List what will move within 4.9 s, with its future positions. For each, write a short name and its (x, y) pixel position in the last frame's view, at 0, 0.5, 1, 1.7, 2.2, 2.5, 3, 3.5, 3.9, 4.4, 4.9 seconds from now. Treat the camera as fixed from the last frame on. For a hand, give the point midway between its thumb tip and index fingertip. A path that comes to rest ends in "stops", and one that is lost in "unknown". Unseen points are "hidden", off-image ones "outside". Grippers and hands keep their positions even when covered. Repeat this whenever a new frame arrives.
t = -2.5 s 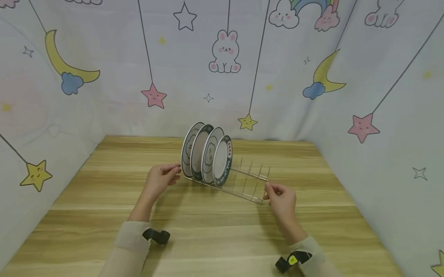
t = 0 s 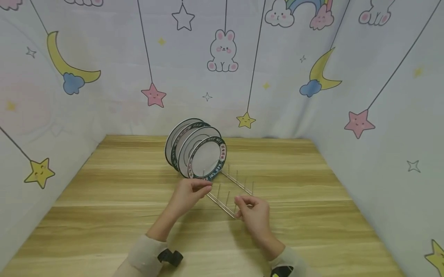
wire dish rack with four plates: (207, 168) (204, 166) (201, 164) (200, 161) (200, 161) (200, 161) (200, 161) (200, 161) (202, 163) (208, 164) (214, 165)
right hand: (231, 198) (225, 195) (220, 191) (217, 188) (225, 186) (241, 175) (235, 177) (234, 178) (235, 182) (236, 187) (235, 192)

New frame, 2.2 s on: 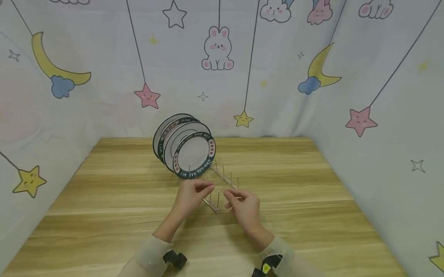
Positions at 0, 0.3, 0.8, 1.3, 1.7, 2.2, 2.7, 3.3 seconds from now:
wire dish rack with four plates: (196, 165) (196, 165) (195, 164) (195, 165) (198, 166) (204, 167) (210, 168) (218, 168)
right hand: (222, 190) (239, 177) (233, 180) (231, 181) (232, 185) (233, 191) (232, 196) (232, 200)

